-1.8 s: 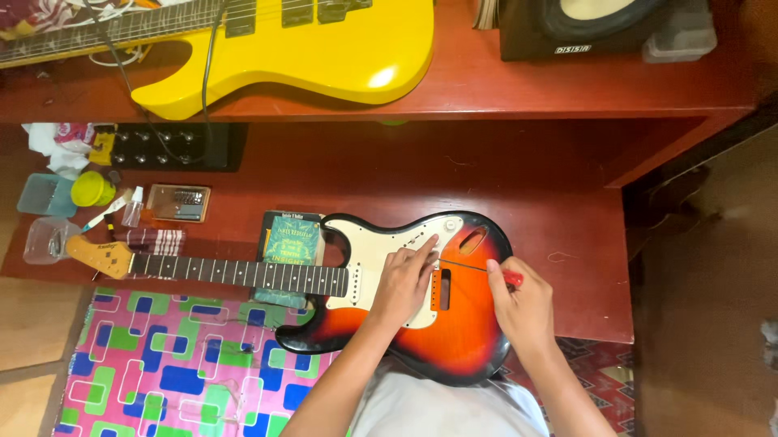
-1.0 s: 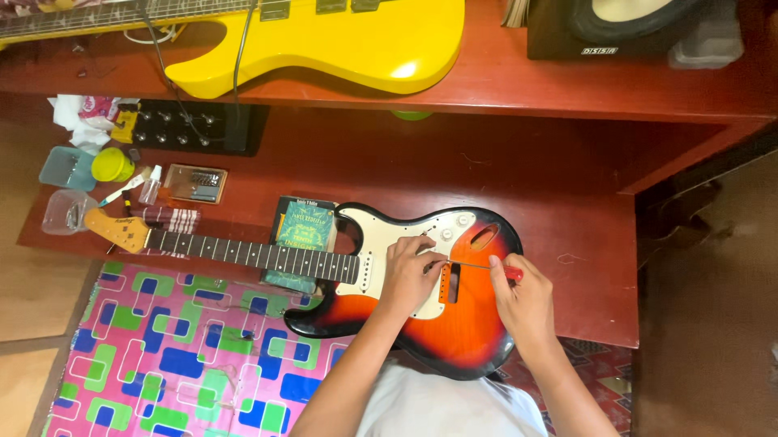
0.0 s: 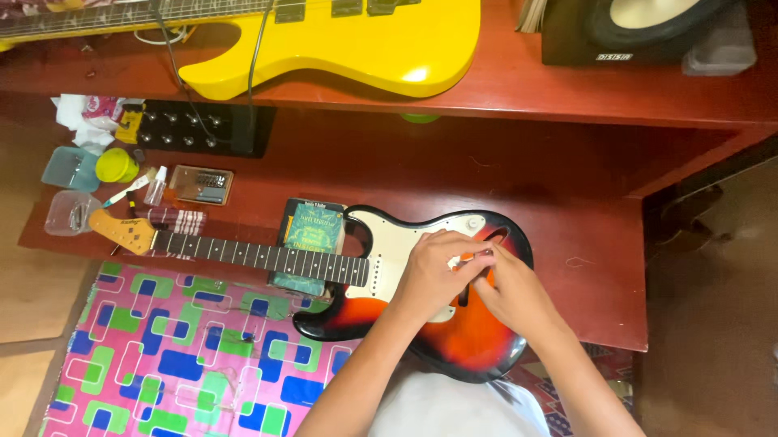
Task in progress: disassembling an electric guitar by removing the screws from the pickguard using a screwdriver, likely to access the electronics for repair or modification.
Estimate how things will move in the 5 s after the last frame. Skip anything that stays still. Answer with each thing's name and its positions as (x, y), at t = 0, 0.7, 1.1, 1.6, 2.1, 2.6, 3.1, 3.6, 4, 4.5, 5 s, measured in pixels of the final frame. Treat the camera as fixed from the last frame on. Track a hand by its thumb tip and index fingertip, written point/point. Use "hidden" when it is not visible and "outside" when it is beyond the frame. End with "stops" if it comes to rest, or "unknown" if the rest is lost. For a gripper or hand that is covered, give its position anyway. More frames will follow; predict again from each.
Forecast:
red-handled screwdriver: (475, 256) (476, 241) (461, 246) (464, 249) (469, 251) (467, 248) (470, 242) (391, 211) (281, 243) (314, 242) (235, 234)
left hand: (488, 259)/(492, 245) (475, 252)/(475, 244) (469, 259)/(460, 261) (465, 257)/(470, 264) (471, 261)/(490, 242) (463, 259)/(477, 257) (472, 248)/(468, 249) (390, 222)/(409, 212) (284, 222)/(302, 210) (316, 247)/(322, 232) (234, 238)/(238, 231)
right hand: (481, 273)/(470, 262) (506, 270)/(479, 246) (463, 247)/(488, 247) (465, 250)/(488, 249) (472, 252)/(490, 249) (469, 254)/(488, 250) (495, 246)/(490, 242) (437, 232)/(452, 242) (430, 307)/(444, 292) (424, 303)/(430, 306) (273, 256)/(279, 240)

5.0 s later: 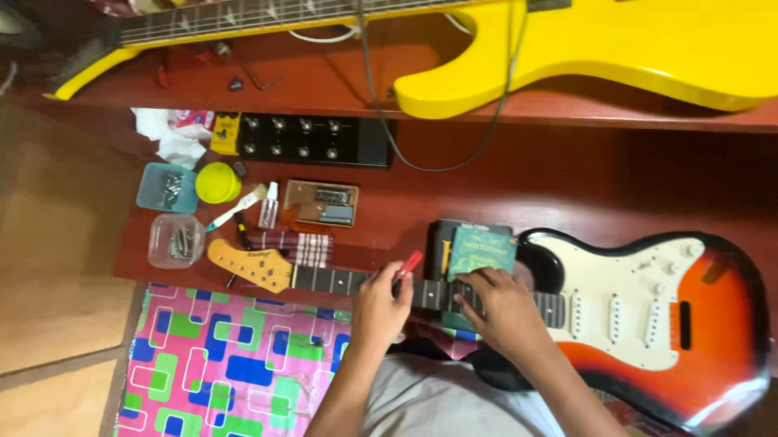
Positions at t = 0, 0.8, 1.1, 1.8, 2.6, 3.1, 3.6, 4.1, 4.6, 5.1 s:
red-handled screwdriver: (404, 271) (416, 267) (320, 286) (133, 271) (136, 263) (140, 263) (138, 265) (138, 266) (119, 251) (82, 262)
left hand: (406, 277)/(404, 266) (416, 272)/(423, 263) (322, 307)/(324, 283) (138, 277)/(140, 265) (134, 265)/(143, 256) (137, 267)/(147, 258) (137, 266)/(151, 258) (139, 267)/(151, 256) (122, 250)/(136, 244) (78, 243)/(114, 220)
right hand: (458, 298)/(457, 277) (396, 325)/(406, 330) (335, 333)/(338, 315) (184, 237)/(186, 238) (186, 249)/(189, 245) (185, 256)/(199, 255) (168, 251)/(177, 255) (177, 252)/(184, 256) (196, 253)/(206, 251) (163, 243)/(159, 237)

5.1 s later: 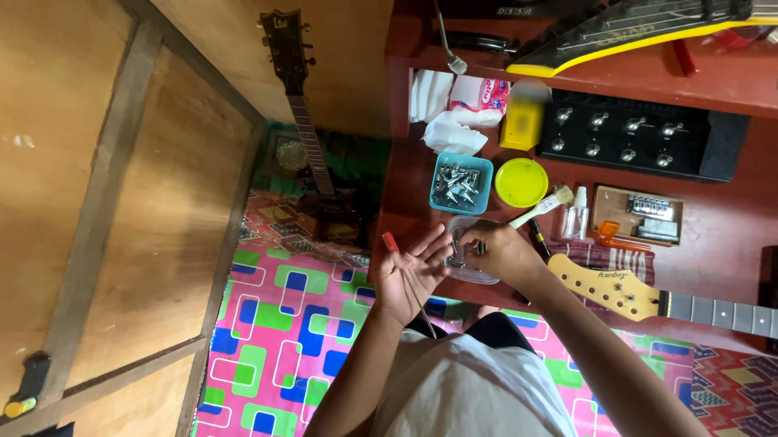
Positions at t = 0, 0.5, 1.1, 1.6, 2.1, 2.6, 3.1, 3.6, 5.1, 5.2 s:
red-handled screwdriver: (407, 279) (404, 293) (402, 303) (405, 304) (386, 281) (378, 289) (376, 289) (378, 290) (374, 296) (373, 297)
bunch of small metal screws: hidden hidden hidden (429, 295) (410, 272) (402, 280) (399, 282) (399, 282) (392, 288) (390, 288)
left hand: (406, 255)/(440, 228) (403, 264)/(463, 216) (397, 277)/(450, 227) (403, 280)/(455, 231) (389, 258)/(429, 214) (378, 262)/(418, 220) (375, 264)/(415, 223) (376, 266)/(415, 226) (371, 275)/(405, 226) (369, 274)/(402, 226)
right hand: (467, 255)/(466, 248) (439, 296)/(433, 288) (432, 297)/(421, 293) (495, 308)/(491, 290) unknown

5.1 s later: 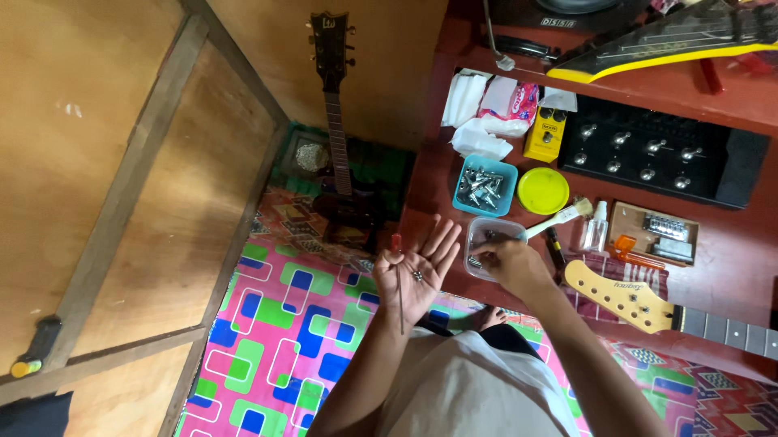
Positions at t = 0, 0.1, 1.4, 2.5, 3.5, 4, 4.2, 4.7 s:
red-handled screwdriver: (399, 282) (398, 282) (588, 340) outside outside outside outside outside
left hand: (398, 261)/(434, 218) (396, 260)/(431, 217) (606, 306)/(662, 279) outside outside outside outside outside
right hand: (485, 262)/(477, 256) (480, 262)/(475, 255) (596, 350)/(598, 347) outside outside outside outside outside

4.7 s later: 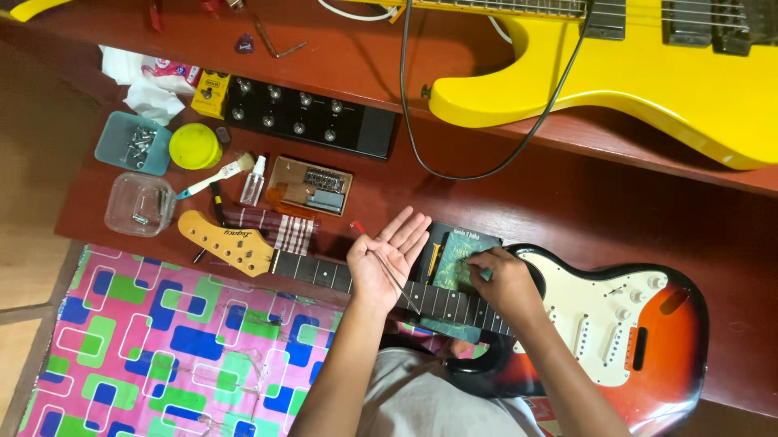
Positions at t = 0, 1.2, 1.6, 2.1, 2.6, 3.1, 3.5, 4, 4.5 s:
red-handled screwdriver: (385, 266) (416, 286) (514, 324) (530, 364) (544, 379) (728, 433) (689, 430) (674, 420) (690, 422)
left hand: (377, 243)/(408, 209) (419, 262)/(448, 235) (535, 318)/(559, 311) (556, 362)/(569, 341) (567, 372)/(577, 363) (721, 432)/(727, 427) (614, 389)/(623, 383) (613, 391)/(619, 390) (614, 391)/(617, 390)
right hand: (472, 270)/(467, 262) (590, 310)/(593, 305) (623, 394)/(616, 391) (605, 395)/(605, 396) (611, 392)/(607, 390) (711, 419)/(692, 385) (712, 434)/(695, 432) (692, 420)/(674, 418) (707, 421)/(687, 421)

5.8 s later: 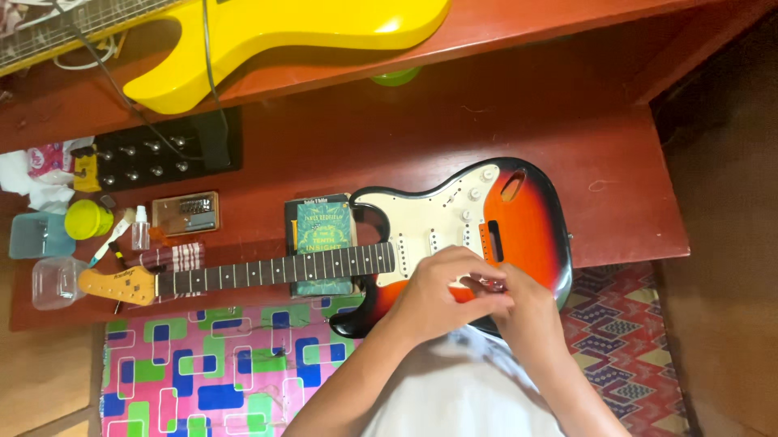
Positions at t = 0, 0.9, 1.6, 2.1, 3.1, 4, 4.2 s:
red-handled screwdriver: (484, 283) (492, 280) hidden hidden (495, 279) (538, 310) (550, 331)
left hand: (501, 292)/(500, 274) (487, 279)/(503, 276) (489, 291)/(488, 281) (489, 287)/(493, 277) (400, 257)/(405, 235) (305, 231)/(309, 222) (305, 231)/(309, 223)
right hand: (487, 297)/(487, 284) (514, 293)/(493, 273) (496, 285)/(498, 278) (488, 282)/(492, 273) (482, 290)/(490, 283) (558, 304)/(572, 322) (569, 323)/(579, 342)

